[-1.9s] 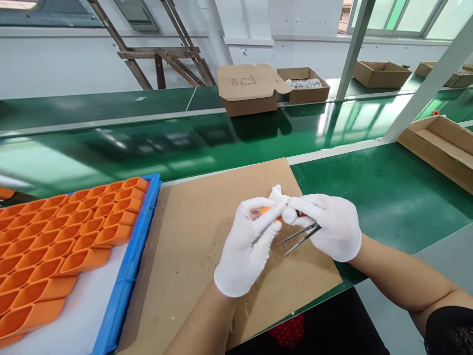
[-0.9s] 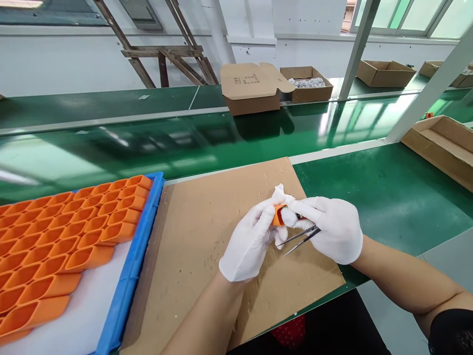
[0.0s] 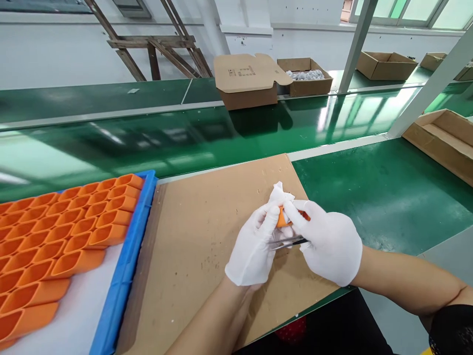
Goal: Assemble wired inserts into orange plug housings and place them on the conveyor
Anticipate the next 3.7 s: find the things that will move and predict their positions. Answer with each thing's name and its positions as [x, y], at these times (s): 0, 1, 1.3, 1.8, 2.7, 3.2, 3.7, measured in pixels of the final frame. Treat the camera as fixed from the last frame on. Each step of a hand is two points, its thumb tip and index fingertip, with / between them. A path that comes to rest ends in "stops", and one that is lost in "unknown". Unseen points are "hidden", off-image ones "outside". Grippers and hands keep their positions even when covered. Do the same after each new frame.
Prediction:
metal tweezers: [290, 242] [290, 258] [312, 203] [314, 198] [304, 176] [266, 137] [324, 162]
orange plug housing: [282, 217] [281, 221] [285, 204] [285, 207] [278, 186] [254, 138] [82, 161]
wired insert with orange plug cap: [300, 215] [288, 218] [292, 219] [299, 222] [295, 187] [258, 136] [94, 167]
left hand: [282, 202]/[292, 203] [276, 211]/[287, 202] [280, 204]/[286, 189] [287, 215]/[282, 193] [281, 202]/[267, 193] [260, 193]/[268, 199] [259, 192]/[273, 205]
right hand: [307, 234]/[282, 205] [299, 232]/[282, 209] [297, 207]/[289, 204] [294, 208]/[297, 213] [292, 184]/[289, 172] [262, 146]/[267, 138] [302, 163]/[301, 170]

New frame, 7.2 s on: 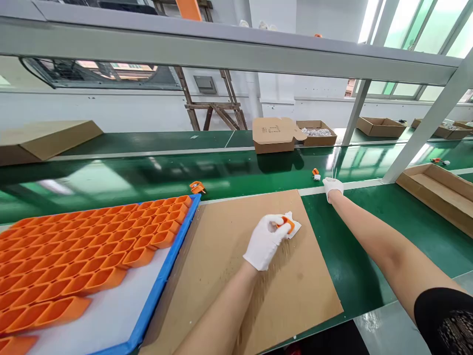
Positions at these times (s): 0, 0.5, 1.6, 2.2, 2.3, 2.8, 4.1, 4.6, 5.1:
metal tweezers: [333, 175] [315, 171] [308, 234] [300, 242] [299, 244] [311, 232] [312, 234] [315, 226] [311, 226]
orange plug housing: [287, 224] [272, 229] [280, 247] [278, 245] [279, 247] [277, 248] [271, 248] [272, 249] [275, 252]
wired insert with orange plug cap: [316, 175] [302, 178] [294, 231] [293, 235] [293, 236] [291, 239] [287, 237] [294, 243] [294, 247]
left hand: [294, 222]/[284, 225] [273, 220]/[278, 217] [291, 224]/[288, 241] [287, 222]/[288, 235] [287, 224]/[285, 238] [287, 223]/[286, 237] [285, 226]/[283, 238] [285, 228]/[289, 240] [286, 228]/[288, 244]
right hand: [323, 174]/[324, 175] [304, 176]/[305, 180] [287, 233]/[285, 227] [292, 234]/[281, 218] [291, 237]/[278, 220] [288, 230]/[282, 221] [286, 240]/[279, 216] [287, 236]/[284, 224] [287, 229]/[286, 235]

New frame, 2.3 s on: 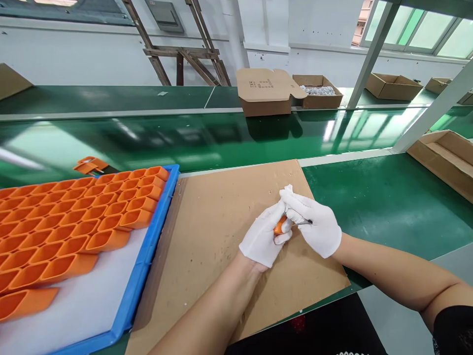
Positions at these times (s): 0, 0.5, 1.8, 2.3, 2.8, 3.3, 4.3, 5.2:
metal tweezers: [303, 223] [317, 210] [319, 212] [324, 203] [319, 203] [319, 204] [321, 197] [321, 215]
orange plug housing: [280, 226] [278, 227] [272, 228] [272, 229] [276, 232] [272, 229] [262, 202] [257, 196]
wired insert with orange plug cap: [297, 214] [295, 218] [292, 217] [299, 223] [300, 228] [296, 215] [300, 197] [303, 201]
left hand: [290, 201]/[287, 216] [289, 200]/[288, 215] [287, 203]/[285, 218] [287, 205]/[292, 219] [288, 206]/[291, 223] [283, 199]/[285, 226] [277, 198]/[269, 189] [258, 189]/[261, 184]
right hand: [294, 215]/[278, 196] [290, 208]/[282, 197] [289, 219]/[279, 192] [290, 216]/[285, 201] [291, 207]/[288, 214] [290, 215]/[284, 206] [295, 201]/[288, 192] [305, 207]/[294, 190]

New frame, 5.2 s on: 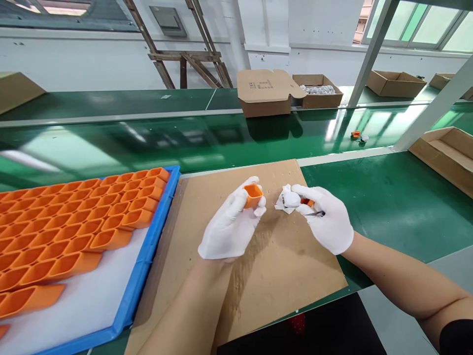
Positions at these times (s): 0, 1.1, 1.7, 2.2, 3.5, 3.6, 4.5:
metal tweezers: [316, 214] [307, 244] [309, 243] [307, 245] [289, 238] [295, 232] [313, 199]
orange plug housing: [252, 195] [262, 211] [263, 212] [265, 214] [278, 210] [277, 207] [283, 209]
wired insert with orange plug cap: [297, 200] [285, 217] [286, 219] [285, 220] [293, 210] [292, 206] [295, 214]
left hand: [252, 189]/[256, 183] [255, 191]/[271, 200] [259, 189]/[274, 202] [265, 197]/[274, 203] [283, 194]/[289, 199] [276, 192]/[289, 197] [281, 197]/[289, 196]
right hand: [301, 206]/[289, 190] [293, 218]/[280, 209] [293, 220]/[281, 215] [291, 221]/[282, 216] [300, 228]/[281, 200] [295, 223]/[281, 192] [286, 206]/[287, 204]

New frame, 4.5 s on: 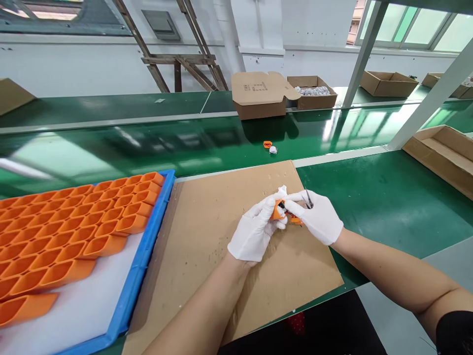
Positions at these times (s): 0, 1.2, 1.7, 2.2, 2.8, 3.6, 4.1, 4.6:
metal tweezers: [308, 199] [308, 199] [305, 213] [305, 203] [317, 211] [310, 214] [334, 198] [300, 198]
orange plug housing: [278, 210] [280, 214] [285, 210] [280, 207] [268, 208] [274, 212] [267, 206] [278, 216]
wired insert with orange plug cap: [291, 215] [294, 220] [295, 225] [300, 204] [281, 220] [283, 224] [281, 199] [296, 223]
left hand: [276, 198]/[284, 197] [278, 205]/[287, 199] [290, 219]/[287, 196] [282, 214]/[283, 195] [276, 214]/[274, 195] [273, 221]/[281, 200] [280, 208]/[266, 193] [281, 218]/[285, 200]
right hand: [282, 206]/[283, 205] [279, 217]/[294, 214] [285, 213]/[292, 214] [289, 203]/[287, 203] [285, 218]/[291, 224] [285, 215]/[283, 224] [308, 186]/[297, 189] [281, 209]/[286, 216]

